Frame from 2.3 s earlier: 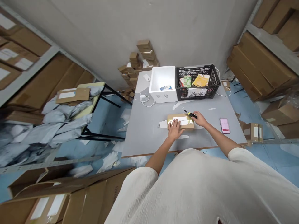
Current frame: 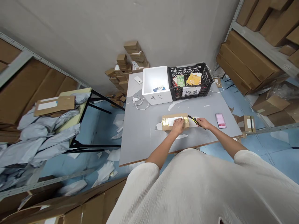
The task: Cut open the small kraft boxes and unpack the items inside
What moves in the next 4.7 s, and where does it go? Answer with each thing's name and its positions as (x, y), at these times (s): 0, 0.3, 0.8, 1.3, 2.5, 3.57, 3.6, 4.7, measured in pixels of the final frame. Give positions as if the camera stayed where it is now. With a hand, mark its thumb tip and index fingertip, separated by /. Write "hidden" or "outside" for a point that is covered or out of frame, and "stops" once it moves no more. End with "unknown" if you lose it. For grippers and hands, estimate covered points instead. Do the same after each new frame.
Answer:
left hand: (183, 128)/(185, 121) (183, 128)/(185, 120) (183, 128)/(185, 121) (182, 128)/(184, 120) (181, 120)/(182, 113) (181, 120)/(181, 115) (181, 120)/(181, 115) (177, 124)/(175, 117)
right hand: (195, 119)/(196, 123) (196, 121)/(195, 121) (193, 118)/(192, 119) (195, 125)/(198, 126) (196, 124)/(193, 120) (195, 123)/(193, 120) (195, 123)/(192, 120) (193, 121)/(192, 117)

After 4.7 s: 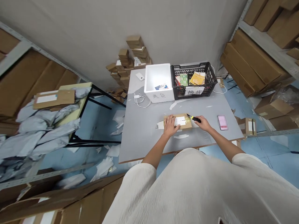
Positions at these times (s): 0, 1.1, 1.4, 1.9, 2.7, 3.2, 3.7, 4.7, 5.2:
small kraft cardboard box: (178, 122) (183, 119) (184, 119) (185, 125) (185, 119) stops
black and yellow utility knife: (194, 118) (200, 117) (197, 120) (200, 114) (183, 118) (181, 118) (186, 117) (204, 115) (206, 116)
right hand: (194, 121)/(194, 117) (198, 120)/(200, 119) (196, 123)/(197, 122) (198, 117)/(199, 116) (183, 118)/(183, 119) (180, 118)/(181, 118) (185, 118)/(187, 118) (206, 115)/(206, 117) (208, 116)/(207, 118)

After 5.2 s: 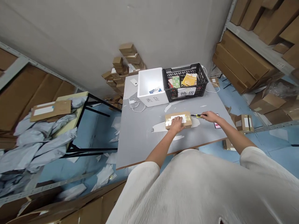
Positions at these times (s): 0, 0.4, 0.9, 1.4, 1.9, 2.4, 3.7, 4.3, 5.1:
black and yellow utility knife: (199, 116) (197, 115) (193, 115) (195, 117) (197, 119) (197, 122) (197, 118) (192, 113) (187, 117)
left hand: (184, 126)/(183, 119) (184, 127)/(183, 120) (183, 127)/(183, 120) (184, 127)/(183, 120) (182, 119)/(183, 114) (182, 119)/(184, 114) (182, 119)/(183, 112) (182, 124)/(180, 117) (174, 125)/(174, 120)

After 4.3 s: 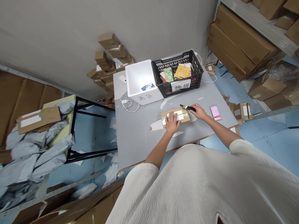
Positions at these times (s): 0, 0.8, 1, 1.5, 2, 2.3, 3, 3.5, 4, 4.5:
black and yellow utility knife: (188, 108) (183, 114) (181, 117) (185, 113) (187, 117) (191, 116) (186, 115) (192, 118) (192, 117) (190, 119)
left hand: (179, 120)/(177, 113) (171, 122)/(171, 117) (173, 118)/(172, 114) (185, 122)/(178, 112) (178, 125)/(180, 116) (179, 125)/(180, 118) (179, 126)/(179, 119) (179, 127)/(179, 119) (180, 123)/(179, 114) (176, 119)/(176, 110)
right hand: (190, 110)/(189, 107) (184, 116)/(185, 114) (183, 119)/(185, 118) (186, 114)/(188, 114) (185, 115)/(187, 116) (191, 114)/(193, 118) (189, 113)/(189, 114) (193, 119)/(195, 120) (192, 117)/(193, 117) (194, 120)/(191, 117)

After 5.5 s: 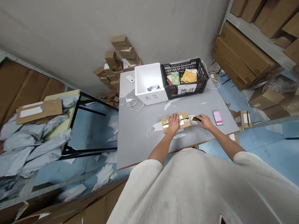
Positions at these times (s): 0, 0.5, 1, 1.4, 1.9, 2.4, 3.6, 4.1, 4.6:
black and yellow utility knife: (194, 118) (195, 118) (200, 114) (202, 115) (203, 116) (198, 122) stops
left hand: (179, 120)/(180, 114) (179, 120)/(179, 115) (179, 121)/(179, 116) (171, 127)/(169, 121) (168, 129)/(165, 124) (168, 129)/(160, 122) (172, 136)/(176, 126) (171, 135)/(166, 120) (171, 135)/(166, 118)
right hand: (197, 121)/(194, 117) (197, 120)/(194, 116) (201, 118)/(200, 114) (202, 120)/(204, 118) (201, 120)/(202, 117) (188, 116)/(188, 111) (182, 121)/(181, 111) (185, 119)/(182, 110) (195, 118)/(196, 111)

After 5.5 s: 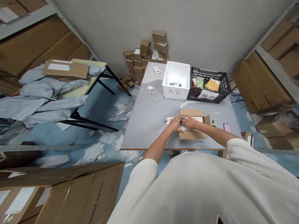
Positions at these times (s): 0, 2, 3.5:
small kraft cardboard box: (192, 124) (189, 124) (176, 108)
flat white item in clear wrap: (194, 123) hidden (212, 122)
left hand: (184, 133)/(182, 115) (182, 132)/(179, 115) (171, 118)/(174, 117)

